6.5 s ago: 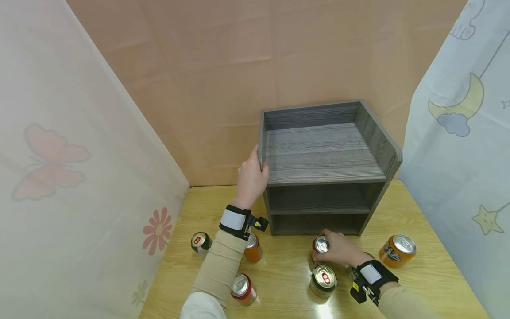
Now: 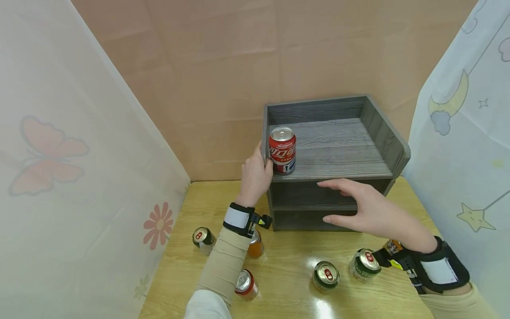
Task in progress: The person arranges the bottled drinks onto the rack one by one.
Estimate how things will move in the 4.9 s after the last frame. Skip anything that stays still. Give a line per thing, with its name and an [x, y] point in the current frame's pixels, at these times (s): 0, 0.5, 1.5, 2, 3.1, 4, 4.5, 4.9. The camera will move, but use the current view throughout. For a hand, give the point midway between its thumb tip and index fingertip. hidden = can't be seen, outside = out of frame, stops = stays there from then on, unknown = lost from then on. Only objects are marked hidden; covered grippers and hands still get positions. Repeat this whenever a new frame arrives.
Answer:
green and yellow can: [324, 277] [324, 277] [324, 277] [324, 276] [324, 276] [321, 245] [322, 232] [318, 218]
right hand: [326, 203] [323, 246] [326, 281] [325, 283] [325, 283] [323, 250] [327, 235] [323, 222]

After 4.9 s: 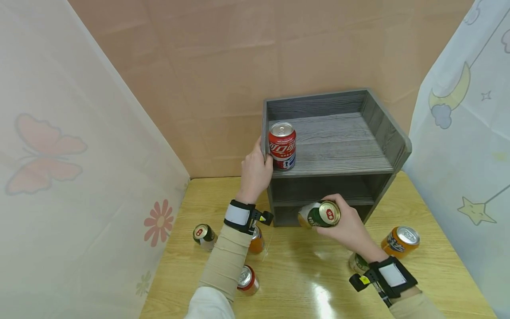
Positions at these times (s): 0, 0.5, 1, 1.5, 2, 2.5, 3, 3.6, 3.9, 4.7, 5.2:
green and yellow can: [319, 214] [311, 202] [304, 194] [295, 190] [292, 190] [287, 189] [284, 189] stops
right hand: [324, 218] [318, 204] [312, 195] [300, 191] [296, 191] [291, 186] [289, 182] [288, 180] [289, 180] [289, 181] [298, 182]

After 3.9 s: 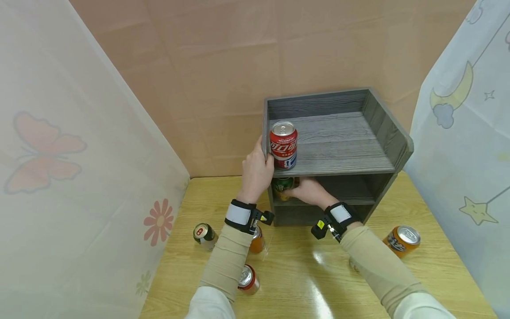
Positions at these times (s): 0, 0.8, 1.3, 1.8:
right hand: [289, 180] [290, 181] [299, 182] [318, 188]

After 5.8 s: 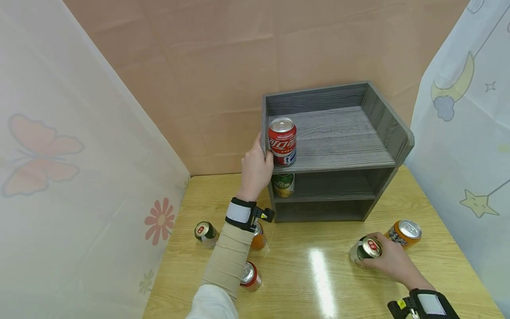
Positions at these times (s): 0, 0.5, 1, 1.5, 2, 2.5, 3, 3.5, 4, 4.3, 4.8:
green and white can: [365, 251] [363, 245] [359, 234] [353, 224] [347, 212] [340, 201] [331, 195] [321, 189] [316, 185] [314, 184] [309, 184]
right hand: [371, 252] [368, 246] [365, 238] [359, 226] [356, 215] [350, 205] [341, 197] [331, 190] [325, 187] [322, 185] [317, 175]

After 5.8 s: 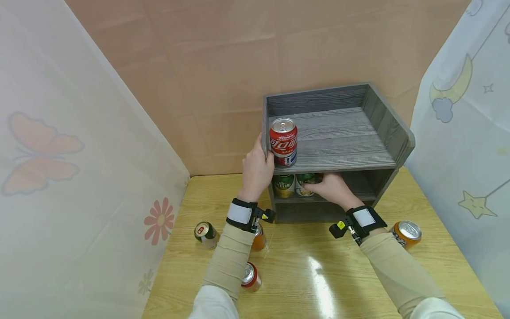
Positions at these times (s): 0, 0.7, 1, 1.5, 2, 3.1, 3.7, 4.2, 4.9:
right hand: [313, 173] [322, 181] [335, 189] [363, 200] [389, 204] [414, 225] [416, 230] [412, 232] [411, 231]

